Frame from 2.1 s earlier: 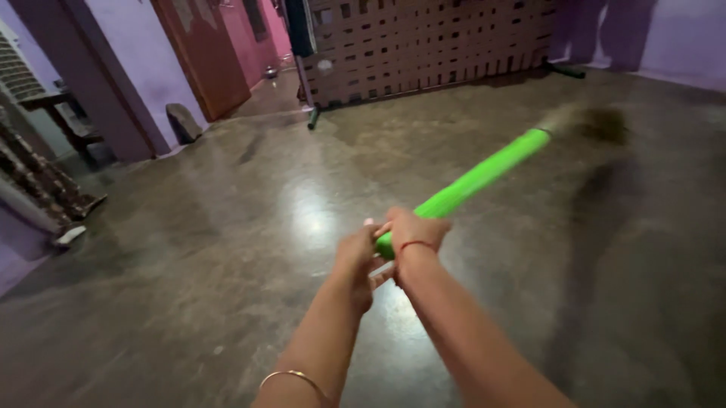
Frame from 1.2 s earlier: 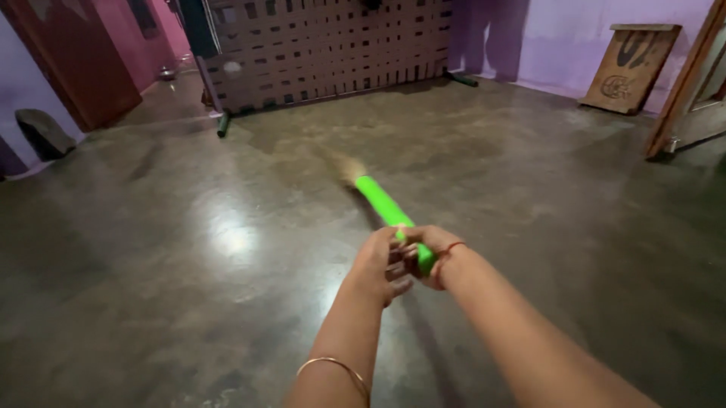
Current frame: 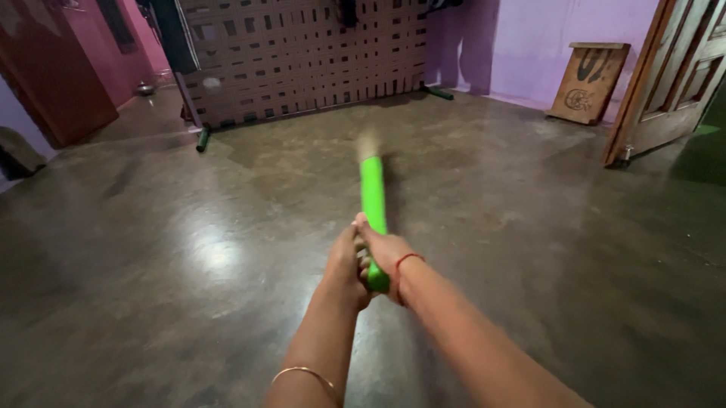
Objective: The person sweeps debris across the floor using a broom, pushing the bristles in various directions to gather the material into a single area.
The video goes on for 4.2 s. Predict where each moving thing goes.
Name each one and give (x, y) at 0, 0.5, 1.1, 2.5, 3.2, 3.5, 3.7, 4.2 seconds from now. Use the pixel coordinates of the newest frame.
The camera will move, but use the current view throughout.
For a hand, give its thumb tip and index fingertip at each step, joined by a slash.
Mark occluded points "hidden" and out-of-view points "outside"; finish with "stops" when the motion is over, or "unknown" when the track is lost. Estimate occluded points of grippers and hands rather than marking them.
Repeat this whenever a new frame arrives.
grass broom with green handle: (372, 190) (224, 271) (405, 234) (293, 261) (378, 231) (272, 245) (182, 294) (221, 292)
left hand: (360, 222)/(375, 237) (276, 317)/(265, 325) (400, 337)/(381, 316) (315, 335)/(300, 327) (299, 287)/(300, 288) (256, 321)/(262, 324) (243, 330)/(249, 331) (254, 334)/(261, 336)
right hand: (360, 221)/(360, 246) (330, 257)/(342, 266) (329, 262)/(338, 265) (335, 277)/(340, 275) (356, 295)/(364, 298) (289, 317)/(312, 326) (265, 353)/(284, 346) (287, 340)/(302, 336)

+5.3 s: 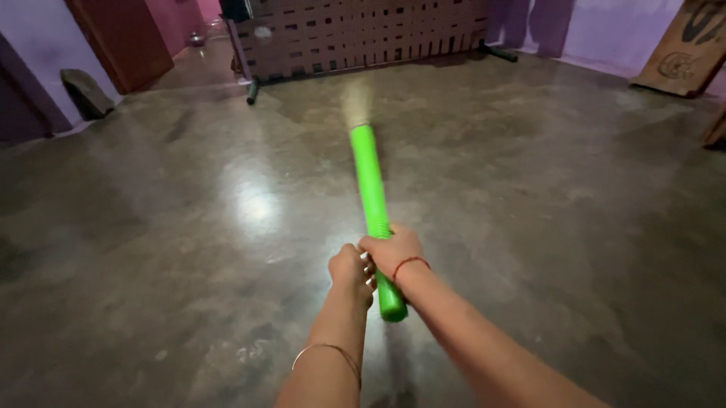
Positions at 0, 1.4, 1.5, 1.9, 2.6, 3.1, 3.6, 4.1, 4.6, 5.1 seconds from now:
grass broom with green handle: (366, 168) (486, 173) (499, 176) (428, 163) (219, 216) (402, 169) (297, 163) (120, 236) (325, 153) (459, 154)
left hand: (355, 248)/(364, 248) (355, 225)/(386, 229) (355, 218)/(386, 223) (331, 215)/(356, 222) (307, 245)/(319, 246) (354, 208)/(368, 230) (234, 214)/(256, 234) (213, 238)/(207, 253) (333, 191)/(339, 202) (341, 191)/(346, 204)
right hand: (363, 240)/(366, 240) (448, 201)/(452, 211) (434, 202)/(454, 210) (378, 219)/(393, 217) (330, 258)/(335, 234) (415, 203)/(422, 209) (270, 223)/(291, 229) (235, 263)/(229, 247) (343, 188)/(350, 190) (377, 186)/(402, 199)

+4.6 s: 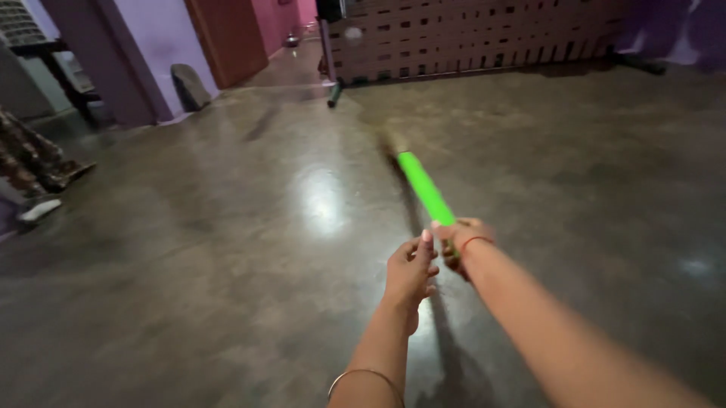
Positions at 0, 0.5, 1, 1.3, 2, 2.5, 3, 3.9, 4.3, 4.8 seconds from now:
grass broom with green handle: (420, 181) (605, 206) (453, 179) (362, 217) outside outside outside outside outside outside
left hand: (429, 231)/(430, 241) (440, 233)/(439, 246) (380, 227)/(387, 246) (415, 253)/(406, 264) outside outside outside outside outside outside
right hand: (435, 224)/(443, 227) (480, 229)/(511, 250) (386, 237)/(394, 259) (400, 288)/(405, 304) outside outside outside outside outside outside

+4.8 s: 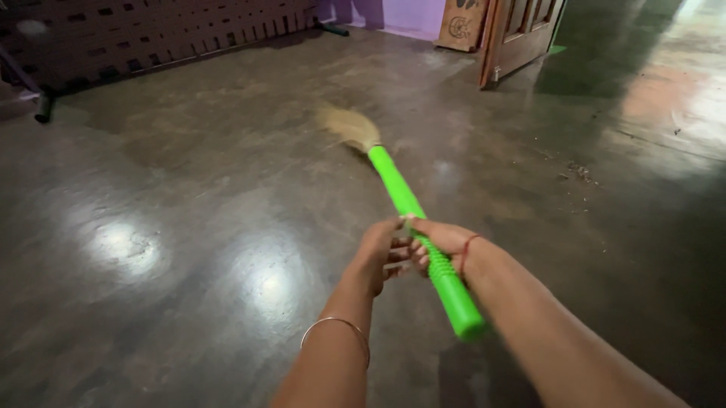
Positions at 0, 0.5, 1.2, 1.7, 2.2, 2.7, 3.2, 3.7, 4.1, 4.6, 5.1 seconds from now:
grass broom with green handle: (395, 184) (466, 168) (436, 177) (452, 181) (452, 200) (450, 258) (437, 307) (465, 246) (497, 289) (532, 256) (594, 325)
left hand: (402, 217)/(408, 227) (438, 194)/(450, 222) (426, 266)/(412, 240) (427, 243)/(418, 240) (420, 255)/(409, 241) (403, 285)/(414, 272) (388, 298)/(398, 297) (440, 259)/(446, 252) (463, 291)/(467, 289) (510, 280)/(515, 264) (570, 326)/(570, 322)
right hand: (406, 218)/(411, 242) (452, 201)/(441, 228) (442, 194)/(435, 215) (423, 222)/(423, 223) (419, 208)/(428, 217) (415, 196)/(424, 218) (395, 231)/(408, 247) (456, 219)/(464, 237) (455, 222)/(460, 237) (546, 226)/(544, 242) (551, 256)/(549, 270)

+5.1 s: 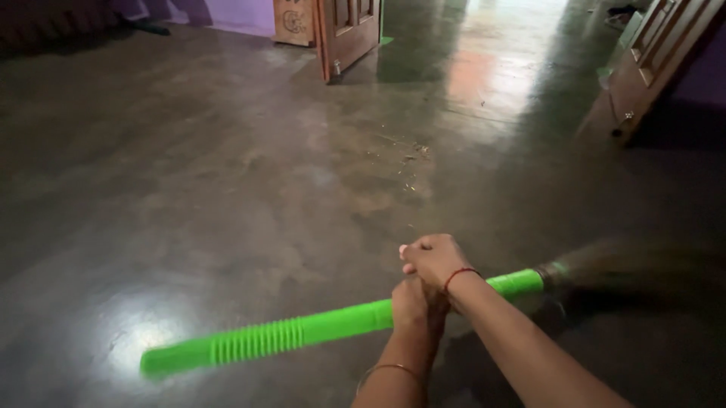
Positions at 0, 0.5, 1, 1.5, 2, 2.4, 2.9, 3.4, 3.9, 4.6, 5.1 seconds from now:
grass broom with green handle: (454, 297) (347, 244) (310, 312) (286, 253) (327, 298) (360, 208) (342, 211) (346, 269) (367, 212) (269, 279) (323, 215)
left hand: (436, 305)/(435, 300) (328, 266)/(331, 258) (224, 320)/(241, 306) (233, 281)/(243, 272) (266, 322)/(278, 314) (352, 269)/(339, 264) (275, 241)/(268, 241) (269, 261)/(259, 267) (280, 261)/(265, 265) (195, 253)/(221, 258) (256, 238)/(279, 265)
right hand: (403, 247)/(405, 261) (339, 210)/(340, 216) (321, 199)/(321, 205) (305, 215)/(306, 220) (304, 223)/(306, 229) (353, 214)/(393, 206) (341, 248)/(354, 229) (363, 288)/(375, 269) (374, 246)/(385, 225) (281, 303)/(300, 283) (327, 248)/(342, 242)

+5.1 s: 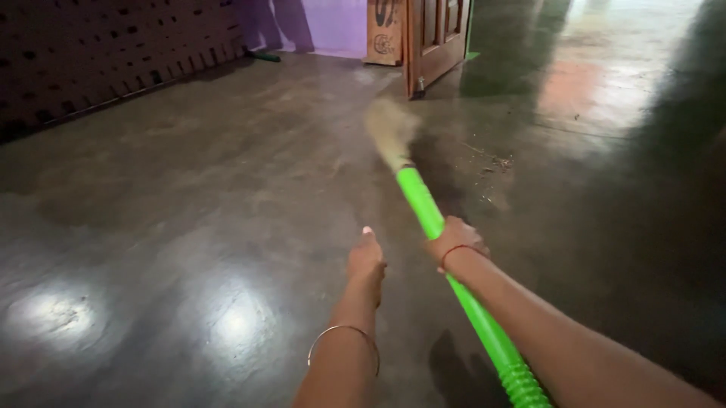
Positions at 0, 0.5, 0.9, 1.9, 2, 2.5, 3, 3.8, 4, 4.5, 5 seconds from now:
grass broom with green handle: (427, 211) (330, 271) (432, 208) (440, 232) (466, 222) (437, 202) (395, 262) (495, 223) (445, 249) (473, 276) (476, 261)
left hand: (367, 226)/(381, 253) (327, 257)/(338, 270) (388, 226)/(393, 242) (410, 247)/(414, 263) (418, 245)/(422, 260) (445, 213)/(450, 231) (420, 268)/(412, 285) (446, 245)/(442, 255) (408, 238)/(418, 260) (457, 252)/(445, 267) (433, 235)/(418, 265)
right hand: (429, 240)/(442, 236) (379, 293)/(403, 276) (453, 238)/(482, 267) (467, 271)/(498, 299) (485, 262)/(513, 293) (470, 245)/(493, 275) (418, 293)/(433, 298) (495, 248)/(522, 272) (470, 285)/(496, 286) (521, 323)/(538, 306) (494, 289)/(516, 280)

